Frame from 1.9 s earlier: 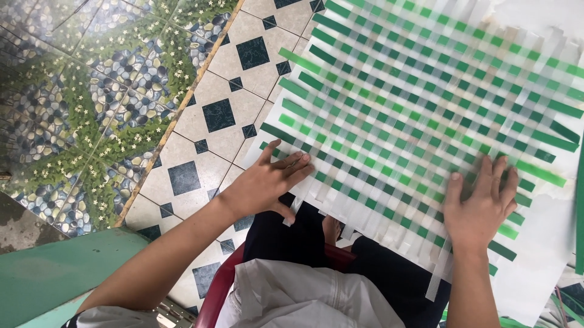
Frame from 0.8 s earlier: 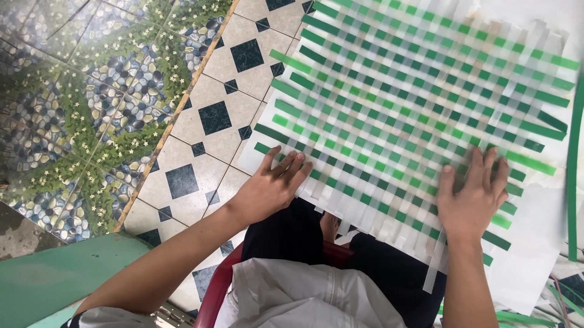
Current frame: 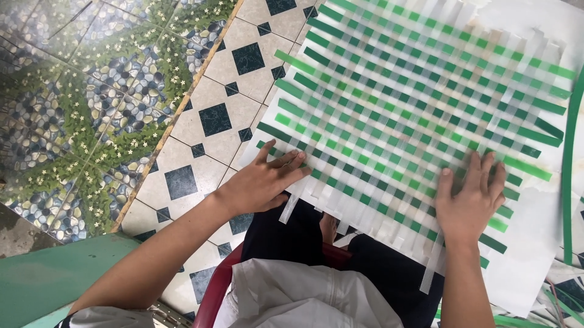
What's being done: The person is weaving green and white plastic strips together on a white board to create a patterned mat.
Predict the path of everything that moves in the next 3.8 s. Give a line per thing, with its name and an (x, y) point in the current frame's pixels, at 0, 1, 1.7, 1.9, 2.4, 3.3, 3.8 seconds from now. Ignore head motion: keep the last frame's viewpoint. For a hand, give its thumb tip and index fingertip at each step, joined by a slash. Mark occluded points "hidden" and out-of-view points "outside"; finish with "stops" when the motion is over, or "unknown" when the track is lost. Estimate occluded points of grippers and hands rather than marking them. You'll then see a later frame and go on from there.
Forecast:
left hand: (286, 200)/(309, 170) (288, 200)/(295, 180) (294, 195)/(285, 189) (263, 184)/(294, 182) (291, 185)/(308, 146) outside outside
right hand: (447, 171)/(473, 153) (449, 162)/(475, 145) (449, 162)/(476, 146) (449, 162)/(477, 146) (450, 162)/(478, 145) stops

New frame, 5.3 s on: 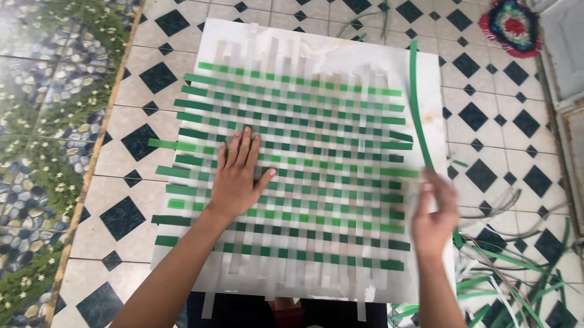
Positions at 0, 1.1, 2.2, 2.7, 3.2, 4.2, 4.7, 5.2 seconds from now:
long green plastic strip: (422, 146) (296, 283) (331, 296) (304, 280) (310, 269) (331, 314) (466, 153) (418, 89)
left hand: (275, 172)/(259, 138) (177, 309)/(201, 270) outside/(231, 327) (255, 299)/(280, 297) (259, 286)/(283, 297) outside (290, 189)/(287, 170) (313, 125)/(296, 96)
right hand: (428, 184)/(424, 173) outside (418, 327)/(408, 314) (329, 311)/(315, 327) (330, 295)/(323, 304) outside/(351, 322) (503, 272)/(489, 259) (457, 105)/(435, 116)

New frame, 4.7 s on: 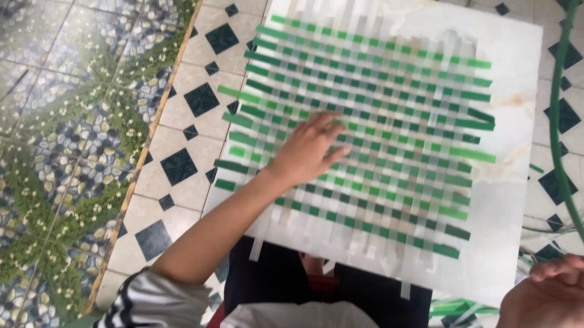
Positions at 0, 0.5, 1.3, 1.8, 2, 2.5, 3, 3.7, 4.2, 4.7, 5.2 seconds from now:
long green plastic strip: (556, 146) (514, 41) (398, 30) (380, 24) (380, 24) (379, 24) (377, 34) (419, 10) (556, 38) (534, 85) (548, 91)
left hand: (350, 150)/(348, 132) (380, 89)/(366, 58) (368, 41)/(352, 19) (369, 46)/(352, 20) (369, 46)/(352, 18) (369, 48)/(351, 18) (348, 48)/(353, 17) (370, 21)/outside (364, 26)/(360, 3) (360, 30)/(358, 10) (361, 28)/(358, 10)
right hand: outside/(573, 260) (576, 73)/(541, 85) (411, 28)/(392, 46) (388, 28)/(383, 22) (379, 31)/(380, 29) (373, 36)/(375, 33) (394, 22)/(379, 36) (399, 2)/(376, 24) (572, 57)/(577, 60) (556, 96)/(566, 84) (569, 98)/(573, 90)

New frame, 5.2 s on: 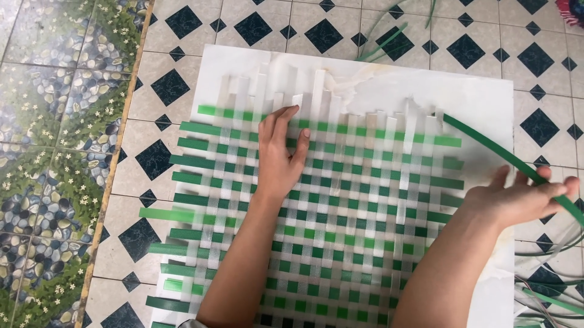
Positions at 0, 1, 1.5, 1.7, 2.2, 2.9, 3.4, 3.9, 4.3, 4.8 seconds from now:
long green plastic strip: (534, 177) (524, 159) (526, 156) (540, 146) (460, 139) (453, 132) (477, 126) (482, 128) (476, 127) (492, 125)
right hand: (560, 191)/(564, 179) (517, 160)/(528, 158) (527, 160)/(536, 158) (577, 175)/(567, 174) (446, 131)/(454, 133) (441, 135)/(445, 130) (436, 131)/(464, 136) (440, 124)/(466, 141) (427, 133)/(463, 138) (462, 120)/(457, 131)

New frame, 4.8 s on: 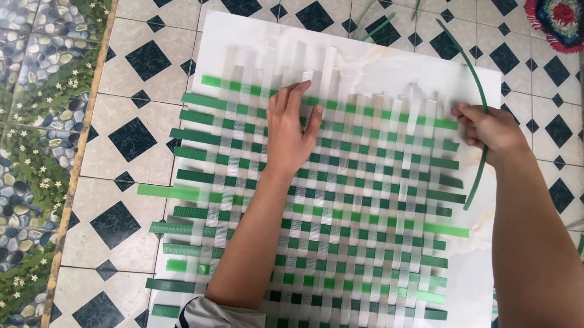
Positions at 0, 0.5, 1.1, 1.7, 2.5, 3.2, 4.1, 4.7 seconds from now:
long green plastic strip: (485, 109) (479, 112) (516, 236) (492, 230) (485, 228) (479, 236) (494, 323) outside
left hand: (318, 107)/(310, 84) (318, 108)/(312, 86) (316, 107)/(310, 86) (316, 106)/(310, 85) (319, 106)/(312, 87) (319, 107)/(313, 86) (372, 197)/(377, 167) outside/(366, 291)
right hand: (459, 104)/(453, 114) (456, 110)/(450, 113) (499, 259)/(468, 245) (477, 250)/(447, 239) (472, 247)/(446, 234) (468, 252)/(444, 238) outside/(454, 311) outside/(453, 326)

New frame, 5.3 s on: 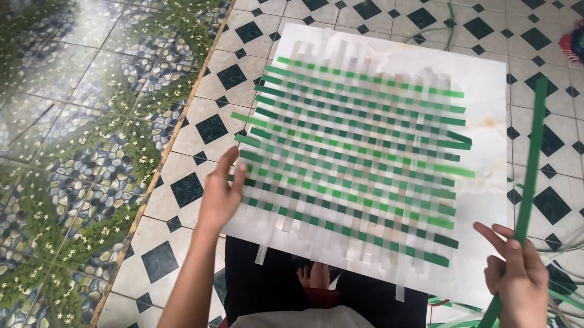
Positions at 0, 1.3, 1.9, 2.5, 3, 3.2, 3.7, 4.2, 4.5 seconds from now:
long green plastic strip: (526, 205) (477, 182) (479, 179) (445, 228) (514, 299) (465, 317) (436, 296) (440, 295) (435, 290)
left hand: (247, 166)/(237, 146) (253, 133)/(257, 132) (261, 143)/(266, 138) (250, 160)/(260, 151) (347, 206)/(348, 183) (372, 201)/(386, 187) (374, 183)/(380, 190) (370, 181)/(381, 199) (381, 175)/(377, 183)
right hand: (512, 238)/(491, 231) (479, 186)/(458, 187) (477, 183)/(459, 183) (456, 237)/(446, 245) outside outside outside outside outside

